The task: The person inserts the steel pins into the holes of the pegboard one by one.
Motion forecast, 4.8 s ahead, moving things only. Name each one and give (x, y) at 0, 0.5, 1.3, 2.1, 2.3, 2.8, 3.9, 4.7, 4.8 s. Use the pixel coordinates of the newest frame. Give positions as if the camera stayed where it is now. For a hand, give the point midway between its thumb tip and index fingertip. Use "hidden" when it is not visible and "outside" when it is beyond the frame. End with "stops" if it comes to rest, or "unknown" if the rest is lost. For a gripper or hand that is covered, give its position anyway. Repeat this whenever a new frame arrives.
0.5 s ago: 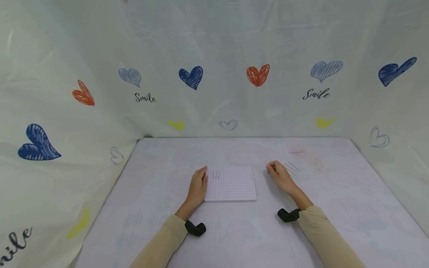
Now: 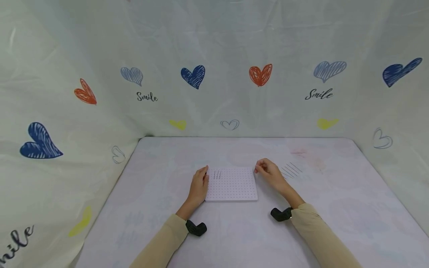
thin steel pin: (255, 171) (241, 173) (226, 174) stops
right hand: (255, 168) (241, 171) (225, 174) (222, 175) (221, 176) (221, 176) (239, 172) (258, 170) (260, 170)

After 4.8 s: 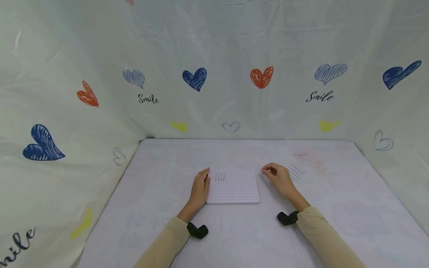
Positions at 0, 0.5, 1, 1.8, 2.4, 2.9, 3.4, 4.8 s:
thin steel pin: (282, 177) (282, 177) (282, 177) (282, 177) (282, 177) (282, 177) (281, 176) (274, 168)
right hand: (262, 172) (273, 172) (280, 173) (283, 177) (283, 179) (283, 179) (283, 178) (272, 170)

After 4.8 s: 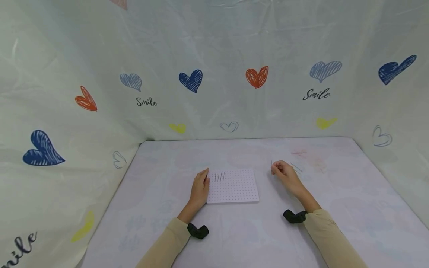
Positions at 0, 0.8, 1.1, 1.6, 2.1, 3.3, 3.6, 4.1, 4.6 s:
thin steel pin: (272, 167) (250, 172) (241, 174) (232, 175) (227, 176) stops
right hand: (271, 169) (250, 171) (241, 172) (231, 174) (227, 176) (227, 178) (232, 176) (244, 172) (255, 172)

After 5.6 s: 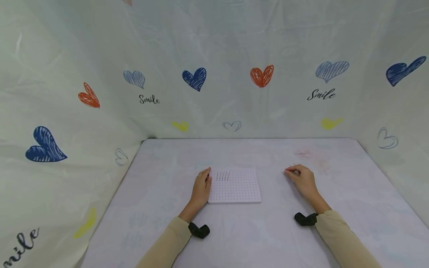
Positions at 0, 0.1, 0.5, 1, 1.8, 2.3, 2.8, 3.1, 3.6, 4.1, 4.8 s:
thin steel pin: (287, 175) (287, 175) (287, 175) (285, 174) (286, 175) (285, 173) (286, 168) (283, 167) (272, 172) (259, 173) (244, 174)
right hand: (286, 172) (287, 173) (287, 174) (287, 177) (288, 177) (287, 174) (287, 170) (283, 169) (273, 171) (259, 171) (244, 172)

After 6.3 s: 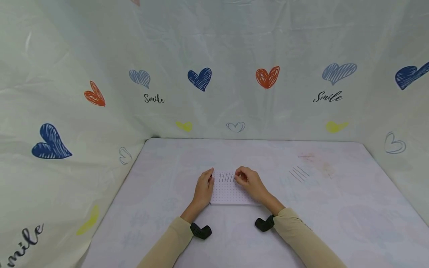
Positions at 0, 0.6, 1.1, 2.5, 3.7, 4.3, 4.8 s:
right hand: (233, 178) (235, 178) (246, 176) (286, 170) (296, 177) stops

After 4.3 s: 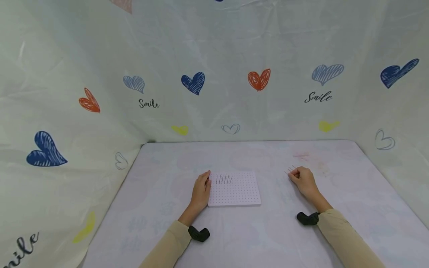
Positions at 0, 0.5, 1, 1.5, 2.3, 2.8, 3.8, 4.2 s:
thin steel pin: (288, 174) (288, 175) (289, 175) (291, 172) (291, 171) (291, 173) (283, 172) (277, 171)
right hand: (291, 176) (291, 177) (291, 177) (293, 174) (293, 172) (294, 171) (285, 168) (279, 168)

